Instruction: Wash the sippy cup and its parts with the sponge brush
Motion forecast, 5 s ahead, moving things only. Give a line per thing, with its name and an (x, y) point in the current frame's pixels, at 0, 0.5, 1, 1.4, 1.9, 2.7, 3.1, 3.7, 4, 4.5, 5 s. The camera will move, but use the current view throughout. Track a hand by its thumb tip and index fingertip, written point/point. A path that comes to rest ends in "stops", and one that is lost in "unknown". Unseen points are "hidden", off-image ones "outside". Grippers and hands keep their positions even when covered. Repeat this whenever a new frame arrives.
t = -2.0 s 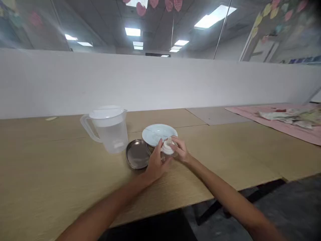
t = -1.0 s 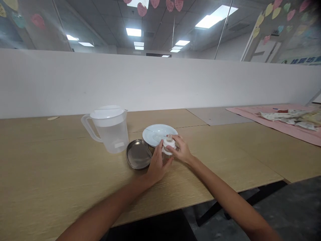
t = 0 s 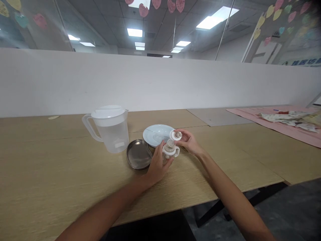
white screw ring: (176, 135) (171, 140) (170, 144) (188, 126) (181, 127) (174, 134) (177, 134) (182, 139) (180, 140) (181, 140) (175, 137)
weighted straw: (171, 142) (172, 141) (173, 139) (174, 138) (173, 134) (164, 137) (160, 138) stops
silicone nipple: (178, 135) (175, 137) (172, 143) (195, 124) (187, 125) (178, 131) (182, 131) (185, 130) hidden hidden hidden
right hand: (175, 143)/(175, 132) (175, 140)/(170, 133) (173, 148)/(169, 139) (194, 128)/(186, 123) (186, 128)/(184, 127) (176, 134)/(176, 131) (180, 131)/(178, 130) (182, 129)/(180, 133) (177, 134)/(178, 134) (182, 132)/(179, 137) (172, 140)/(176, 133)

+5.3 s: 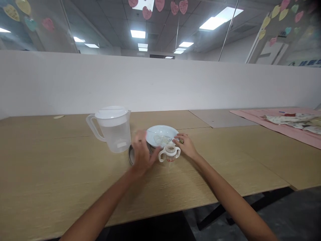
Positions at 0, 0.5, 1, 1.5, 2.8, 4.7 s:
translucent plastic pitcher: (114, 129) (113, 126) (123, 124) (124, 126) (137, 123) (109, 126)
left hand: (159, 148)/(146, 132) (129, 133)/(101, 131) (129, 136)/(110, 124) (130, 137)/(117, 124) (137, 141)/(115, 125) (123, 134)/(93, 133)
right hand: (174, 140)/(174, 139) (178, 140)/(177, 146) (175, 144)/(179, 152) (175, 145)/(179, 152) (175, 144)/(178, 152) (187, 135)/(186, 138)

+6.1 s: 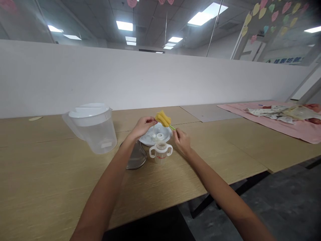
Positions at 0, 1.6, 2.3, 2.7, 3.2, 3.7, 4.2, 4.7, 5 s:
yellow sponge brush: (167, 122) (162, 125) (163, 129) (164, 126) (166, 128) (166, 126) (165, 127) stops
weighted straw: (153, 131) hidden (128, 154) stops
clear plastic cap: hidden hidden (157, 127) (160, 124) (160, 127) (158, 121) (125, 144) (126, 144) (127, 144)
left hand: (158, 122)/(158, 124) (152, 140)/(150, 141) (153, 131)/(160, 119) (157, 129)/(163, 120) (160, 135)/(167, 123) (157, 127)/(158, 114) (125, 146)/(126, 140) (149, 134)/(147, 132) (156, 138)/(156, 138)

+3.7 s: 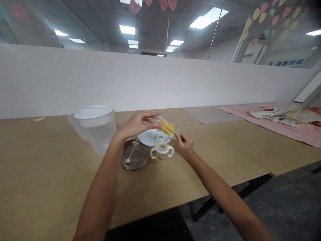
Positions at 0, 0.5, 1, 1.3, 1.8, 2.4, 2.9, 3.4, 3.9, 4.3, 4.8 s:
white screw ring: (160, 138) (160, 138) (160, 138) (160, 138) (160, 138) (160, 138) (160, 138) (160, 137) (159, 136) (161, 125) (161, 120)
clear plastic cap: (160, 123) (127, 145) (129, 145) stops
silicone nipple: hidden hidden hidden hidden (155, 124) (136, 148) (137, 155) stops
left hand: (159, 128)/(160, 116) (128, 147)/(129, 141) (151, 135)/(149, 133) (158, 139)/(158, 139) (151, 127)/(153, 122) (132, 145)/(137, 147) (135, 148)/(139, 144) unknown

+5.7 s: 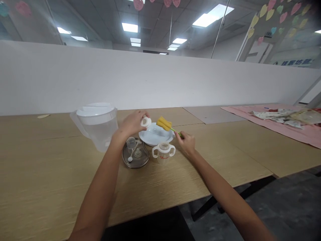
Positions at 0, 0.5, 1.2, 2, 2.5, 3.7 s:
clear sippy cup with white handles: (164, 151) (164, 151) (165, 151) (151, 120) (149, 121) (171, 146)
white screw ring: (146, 122) hidden hidden (140, 153) stops
yellow sponge brush: (167, 125) (168, 123) (169, 123) (167, 123) (164, 128) (177, 132)
right hand: (176, 134)/(180, 140) (177, 132)/(181, 139) (178, 131)/(181, 138) (180, 133)/(179, 131) (175, 135)/(174, 132) (188, 137)/(185, 139)

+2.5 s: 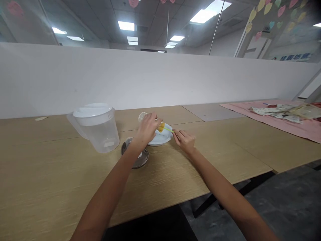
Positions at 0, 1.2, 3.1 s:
clear sippy cup with white handles: (147, 120) (170, 145) (164, 157)
yellow sponge brush: (163, 127) (176, 131) hidden
left hand: (152, 127)/(160, 123) (172, 149)/(173, 121) (139, 148)/(139, 147)
right hand: (174, 134)/(173, 131) (187, 136)/(185, 137) (159, 123)/(154, 124)

